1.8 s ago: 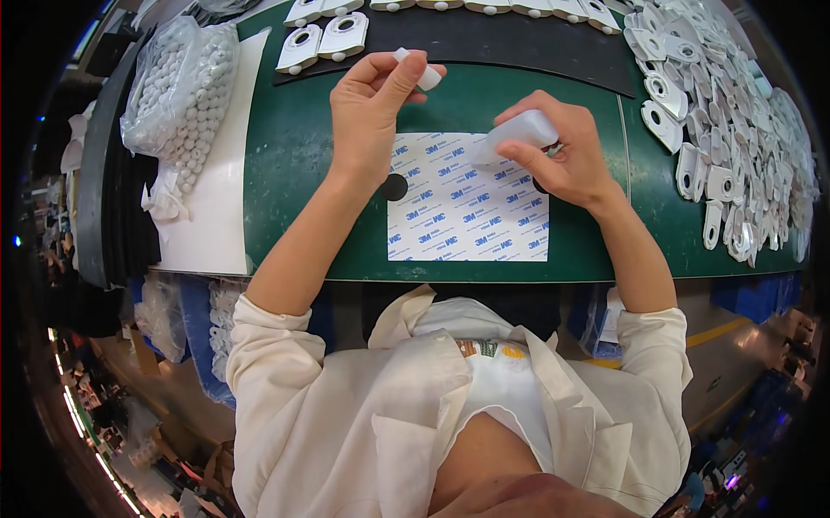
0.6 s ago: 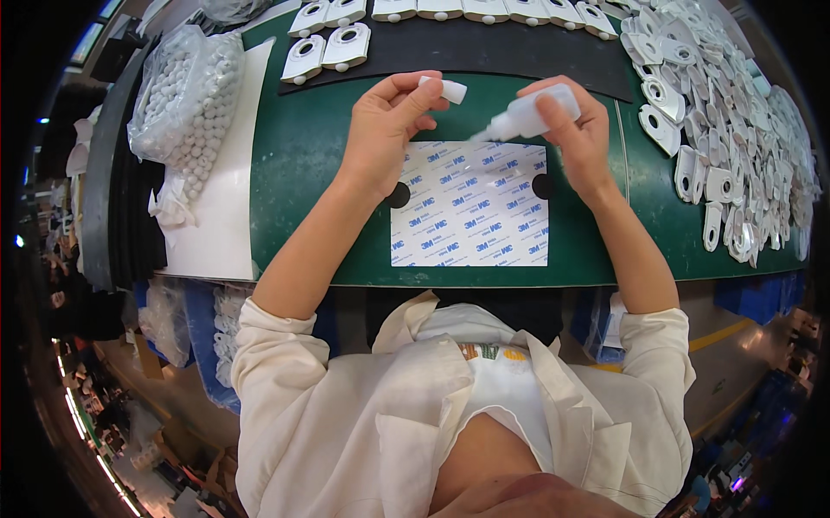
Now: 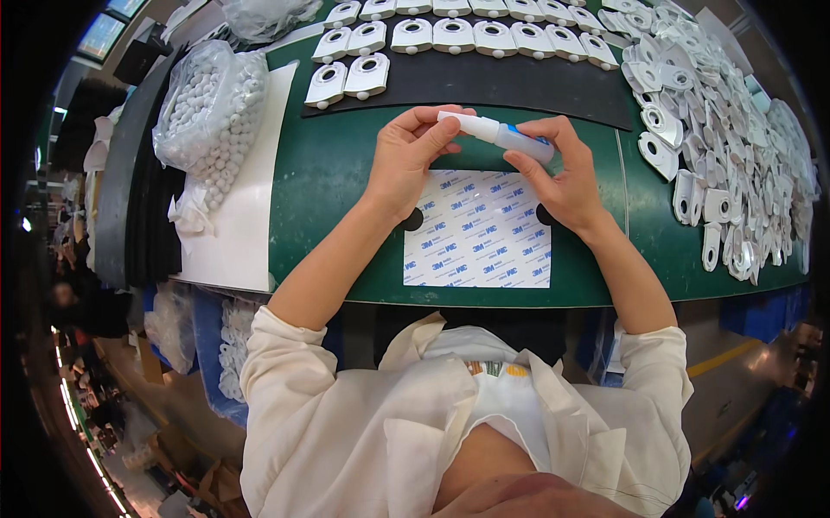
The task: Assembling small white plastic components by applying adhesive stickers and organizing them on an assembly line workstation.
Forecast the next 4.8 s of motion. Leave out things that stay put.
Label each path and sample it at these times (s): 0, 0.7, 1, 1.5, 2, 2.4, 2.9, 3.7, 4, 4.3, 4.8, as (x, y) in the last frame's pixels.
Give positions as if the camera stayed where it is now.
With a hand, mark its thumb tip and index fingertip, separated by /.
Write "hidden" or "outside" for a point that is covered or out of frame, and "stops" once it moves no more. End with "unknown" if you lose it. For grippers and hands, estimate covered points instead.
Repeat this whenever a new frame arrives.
small glue bottle: (516, 140) (269, 115) (133, 197) (173, 178) hidden hidden hidden (172, 168) stops
white glue bottle cap: (458, 122) (233, 108) (127, 187) hidden hidden hidden hidden hidden hidden hidden hidden
white plastic bracket: (661, 122) (661, 122) (661, 122) (661, 122) (661, 122) (661, 122) (673, 123) (505, 165) (500, 180) (498, 187) (553, 137)
handful of small white balls: hidden hidden hidden hidden hidden hidden (159, 97) (438, 142) (445, 143) (443, 143) (457, 153)
small white ball: hidden hidden hidden hidden hidden hidden hidden (451, 106) (459, 102) (462, 99) (480, 116)
left hand: (451, 117)/(459, 109) (240, 105)/(223, 95) (134, 180)/(123, 182) (162, 164)/(148, 166) (202, 81)/(194, 79) (210, 77)/(200, 86) (157, 80)/(159, 81) (437, 93)/(458, 103) (450, 98)/(463, 89) (454, 105)/(466, 93) (473, 116)/(488, 109)
right hand: (514, 154)/(523, 128) (569, 107)/(549, 111) (559, 106)/(548, 108) (569, 101)/(558, 102) (637, 116)/(638, 102) (667, 136)/(666, 101) (667, 139)/(690, 119) (520, 176)/(513, 159) (515, 185)/(511, 176) (515, 188)/(513, 178) (553, 147)/(538, 131)

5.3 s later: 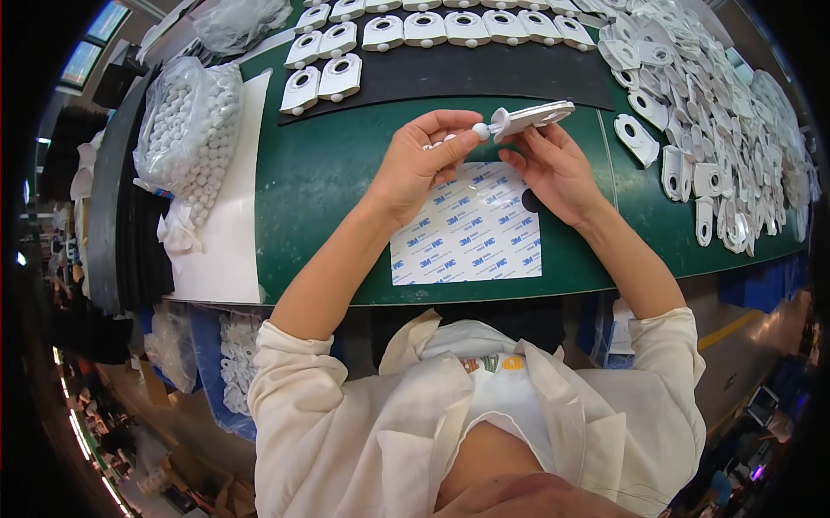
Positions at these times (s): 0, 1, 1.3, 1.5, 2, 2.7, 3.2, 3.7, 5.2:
white plastic bracket: (532, 118) (414, 56) (385, 67) stops
white plastic bracket: (635, 139) (635, 139) (635, 139) (635, 139) (635, 137) (480, 158) (477, 179) (515, 122) (488, 79)
handful of small white balls: (438, 142) (431, 140) (429, 150) (426, 151) (425, 149) (419, 146) (420, 146) (428, 151) hidden
small white ball: (480, 131) (419, 86) (386, 87) stops
left hand: (476, 136)/(477, 126) (437, 94)/(446, 123) (448, 119)/(454, 111) (442, 120)/(448, 109) (437, 101)/(456, 110) (437, 102)/(447, 97) (436, 101)/(447, 94) (447, 109)/(461, 105) (478, 132)/(468, 123)
right hand: (534, 128)/(515, 112) (427, 54)/(436, 38) (397, 62)/(408, 51) (455, 68)/(452, 53) (633, 147)/(640, 130) (513, 158)/(504, 148) (504, 174)/(499, 166) (529, 132)/(517, 114) (515, 85)/(503, 72)

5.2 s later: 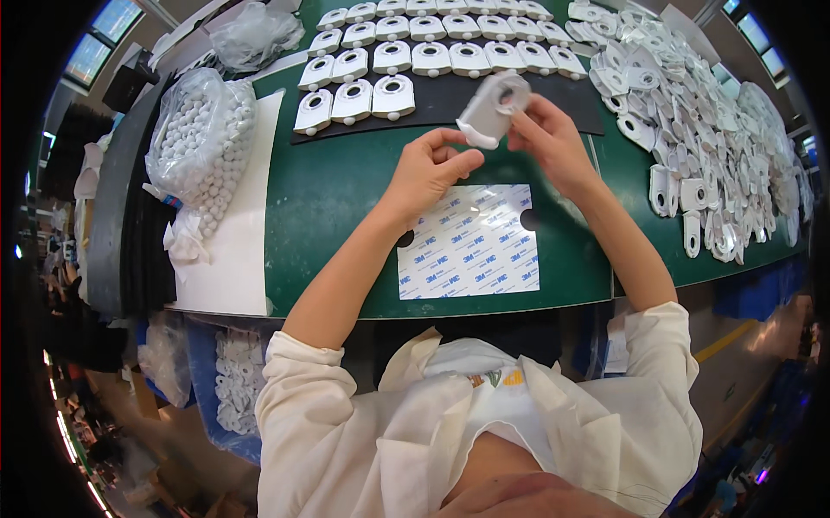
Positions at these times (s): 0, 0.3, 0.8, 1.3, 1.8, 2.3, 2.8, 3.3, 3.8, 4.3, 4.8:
white plastic bracket: (493, 109) (438, 95) stops
white plastic bracket: (635, 131) (635, 131) (625, 113) (616, 98) (599, 88) (484, 194) (480, 207) (536, 139) (529, 149) (526, 159) (481, 93)
handful of small white balls: hidden (421, 164) (432, 156) (432, 160) (428, 158) (426, 167) (427, 167) (442, 161) (447, 170) (452, 177) (440, 163)
small white ball: hidden hidden hidden (436, 135) (444, 129) (451, 128) (454, 129) (477, 150) (489, 164) (488, 133) (487, 112)
left hand: (481, 158)/(471, 149) (429, 126)/(444, 131) (436, 140)/(445, 134) (431, 131)/(458, 129) (440, 127)/(445, 124) (443, 124)/(454, 123) (445, 129)/(453, 121) (472, 155)/(476, 136) (484, 169)/(478, 163) (487, 191)/(479, 179) (441, 130)/(457, 130)
right hand: (515, 113)/(504, 102) (451, 85)/(452, 82) (596, 95)/(600, 70) (605, 107)/(630, 124) (616, 104)/(616, 96) (501, 194)/(498, 184) (501, 201)/(494, 194) (542, 147)/(528, 128) (533, 151)/(520, 138) (526, 154)/(518, 141) (490, 83)/(490, 81)

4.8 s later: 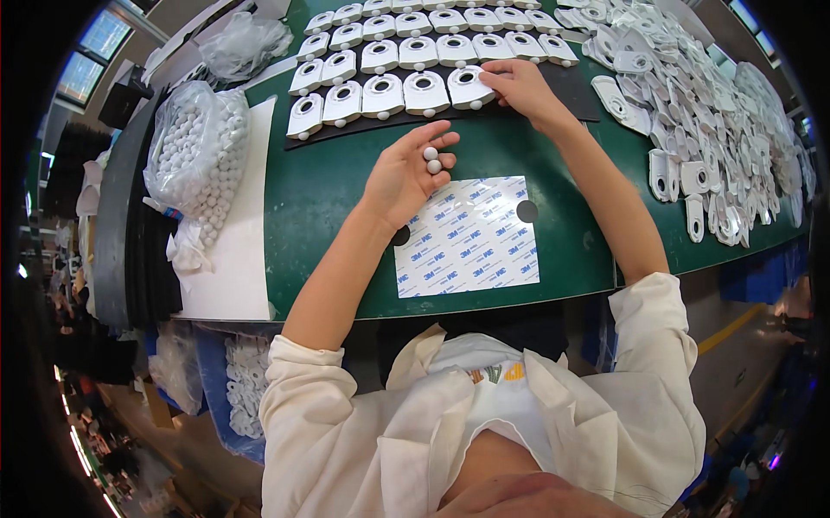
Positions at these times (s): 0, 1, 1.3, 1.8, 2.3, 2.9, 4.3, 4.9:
white plastic bracket: (616, 102) (617, 100) (619, 95) (497, 166) (475, 189) (470, 203) (503, 115) (507, 87)
handful of small white balls: (432, 159) (431, 143) (424, 155) (419, 163) (420, 162) (421, 164) hidden (427, 141)
small white ball: hidden hidden (437, 125) (441, 117) (445, 121) (445, 122) hidden (515, 107)
left hand: (430, 126)/(448, 126) (423, 119)/(446, 130) (436, 124)/(439, 121) (430, 122)/(444, 120) (434, 124)/(444, 117) (435, 125)/(448, 122) (479, 162)/(468, 133) (434, 143)/(439, 122)
right hand: (479, 77)/(479, 74) (607, 103)/(631, 91) (608, 99)/(625, 91) (505, 176)/(502, 158) (489, 194)/(484, 186) (491, 198)/(485, 188) (516, 129)/(510, 103) (540, 74)/(540, 70)

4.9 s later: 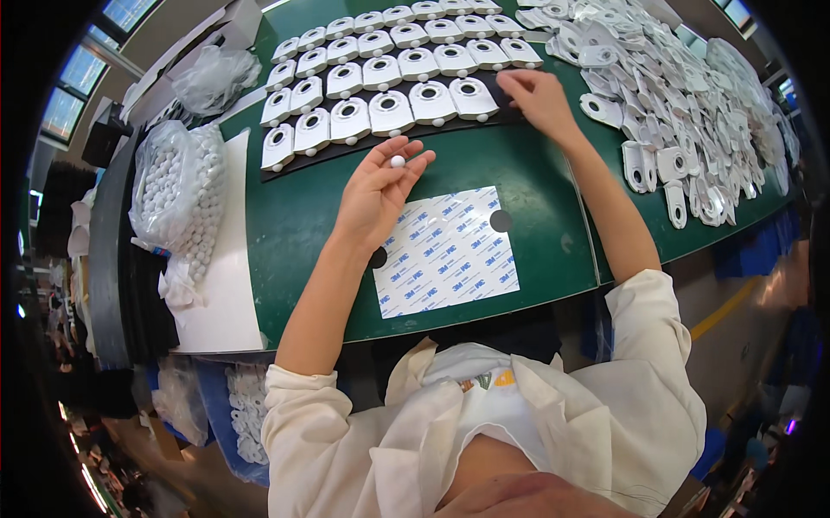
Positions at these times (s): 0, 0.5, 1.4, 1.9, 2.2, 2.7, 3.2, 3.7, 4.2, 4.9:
white plastic bracket: (600, 110) (596, 114) (444, 204) (445, 217) (440, 226) (483, 148) (482, 151) (472, 146) (511, 93) (507, 94)
handful of small white balls: (397, 162) (407, 153) (406, 141) (411, 142) (415, 145) (441, 167) (443, 170) hidden hidden hidden
left hand: (403, 163)/(407, 141) (397, 147)/(415, 152) (394, 143)/(408, 141) (403, 147)/(411, 133) (406, 148)/(419, 134) (442, 180)/(440, 158) (446, 188)/(445, 162) (456, 196)/(448, 163) (423, 159)/(419, 142) (170, 171)/(165, 173)
right hand: (506, 80)/(506, 76) (601, 126)/(603, 110) (469, 200)/(462, 190) (471, 207)/(464, 199) (470, 213)/(459, 206) (495, 152)/(479, 142) (492, 153)/(478, 144) (491, 147)/(476, 129) (524, 83)/(525, 78) (643, 173)/(656, 171)

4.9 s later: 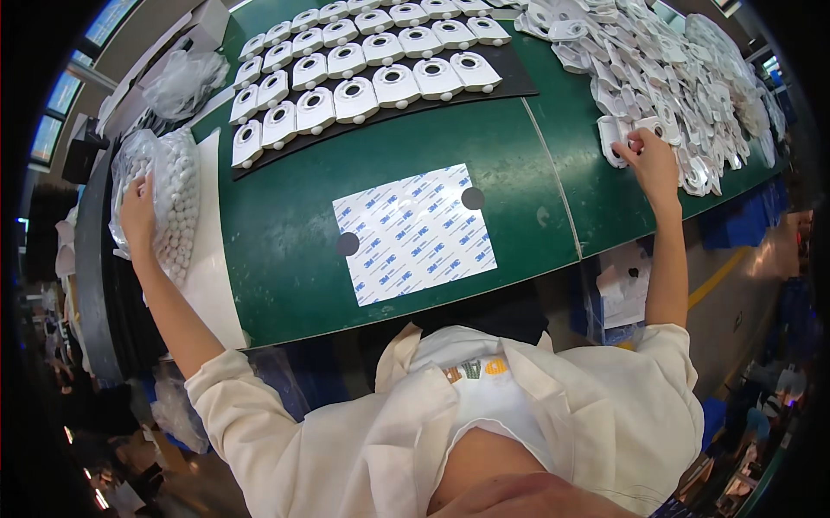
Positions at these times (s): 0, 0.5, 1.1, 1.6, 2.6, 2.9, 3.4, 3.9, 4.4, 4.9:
white plastic bracket: (613, 140) (607, 85) (415, 180) (419, 186) (458, 121) (446, 128) (470, 54) (505, 65) (503, 66) (510, 67)
handful of small white balls: hidden hidden (357, 147) (359, 162) (380, 161) (383, 163) (377, 164) (325, 155) hidden hidden
left hand: (146, 179)/(141, 181) (114, 161)/(111, 173) (347, 116)/(364, 111) (354, 120)/(374, 115) (418, 159)/(410, 142) (430, 169)/(414, 148) (415, 154)/(399, 141) (303, 122)/(327, 118) (101, 208)/(110, 203) (73, 211)/(75, 214)
right hand: (621, 143)/(635, 140) (621, 86)/(600, 75) (433, 185)/(427, 179) (437, 188)/(430, 180) (463, 128)/(446, 119) (459, 136)/(440, 126) (490, 62)/(486, 44) (521, 54)/(523, 56) (520, 60)/(523, 62) (535, 55)/(532, 53)

